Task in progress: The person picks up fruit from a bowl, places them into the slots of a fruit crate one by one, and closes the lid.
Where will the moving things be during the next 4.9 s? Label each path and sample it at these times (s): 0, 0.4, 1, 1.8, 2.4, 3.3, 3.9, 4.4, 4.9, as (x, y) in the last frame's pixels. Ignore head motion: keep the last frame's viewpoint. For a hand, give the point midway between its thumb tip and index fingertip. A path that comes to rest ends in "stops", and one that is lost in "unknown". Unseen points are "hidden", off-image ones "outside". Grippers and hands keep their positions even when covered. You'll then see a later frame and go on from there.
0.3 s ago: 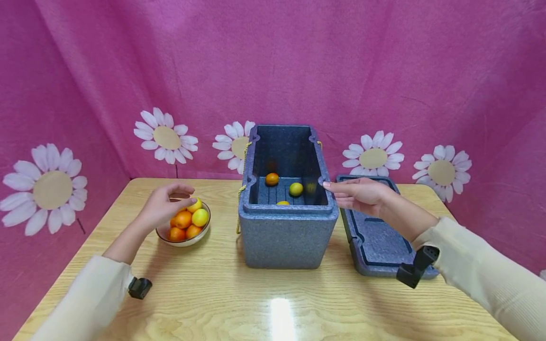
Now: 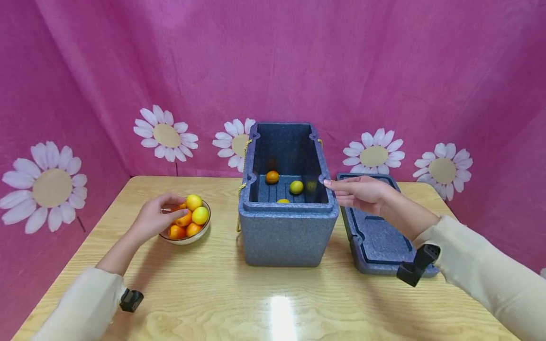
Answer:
orange tangerine: (183, 218) (183, 218) (184, 217) (179, 214) (193, 201) (215, 181) (226, 164) (237, 146) (250, 134)
left hand: (194, 205) (191, 212) (194, 214) (190, 209) (203, 198) (224, 179) (234, 163) (245, 146) (258, 134)

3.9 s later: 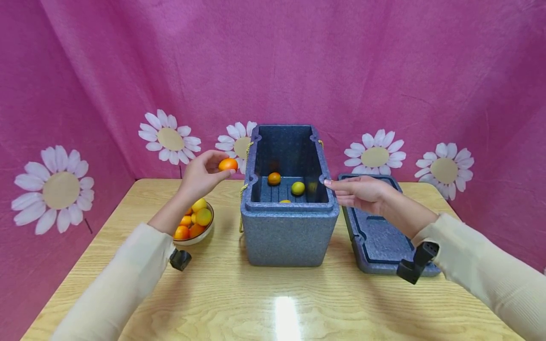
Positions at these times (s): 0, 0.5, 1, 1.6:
orange tangerine: (228, 166) (239, 147) (252, 136) (273, 116)
left hand: (236, 164) (247, 147) (259, 136) (278, 117)

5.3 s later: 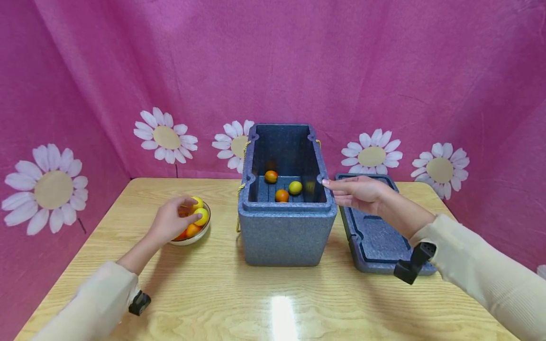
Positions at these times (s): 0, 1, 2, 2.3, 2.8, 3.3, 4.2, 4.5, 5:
yellow lemon: (200, 216) (200, 219) (194, 216) (195, 210) (208, 200) (217, 193) (230, 168) (237, 159) (252, 146)
left hand: (206, 208) (208, 215) (203, 211) (204, 206) (214, 198) (223, 189) (235, 164) (240, 156) (255, 143)

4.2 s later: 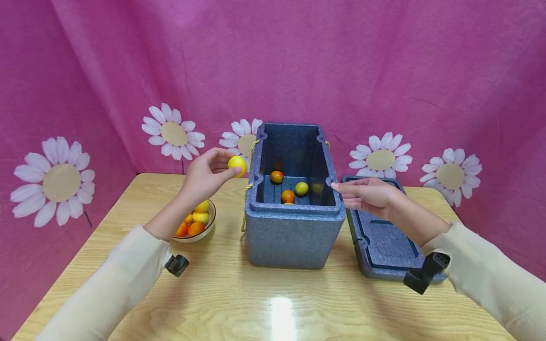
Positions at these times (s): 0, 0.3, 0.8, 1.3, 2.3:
yellow lemon: (237, 167) (245, 158) (261, 146) (285, 130) (316, 113)
left hand: (242, 163) (248, 155) (264, 142) (287, 127) (316, 111)

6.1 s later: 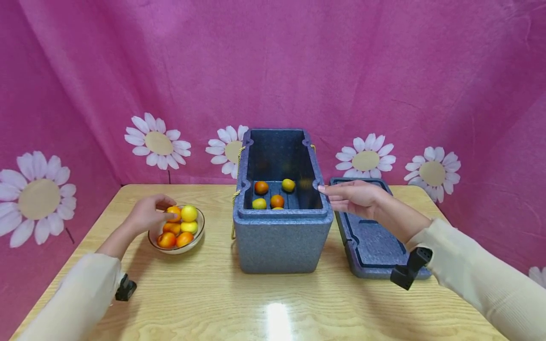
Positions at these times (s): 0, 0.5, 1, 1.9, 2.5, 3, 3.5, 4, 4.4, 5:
light orange tangerine: (173, 213) (173, 214) (171, 212) (172, 205) (189, 198) (197, 196) (203, 193) (211, 187) (214, 182) (218, 169)
left hand: (185, 208) (186, 211) (182, 209) (181, 202) (198, 195) (205, 193) (211, 190) (219, 185) (221, 181) (226, 168)

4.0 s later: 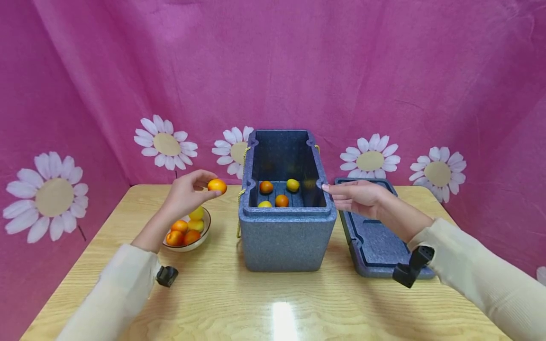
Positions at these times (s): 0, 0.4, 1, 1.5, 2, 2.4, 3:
light orange tangerine: (217, 187) (220, 182) (224, 169) (234, 157) (247, 152) (254, 146) (274, 126)
left hand: (225, 184) (227, 180) (231, 168) (240, 157) (253, 150) (259, 144) (277, 126)

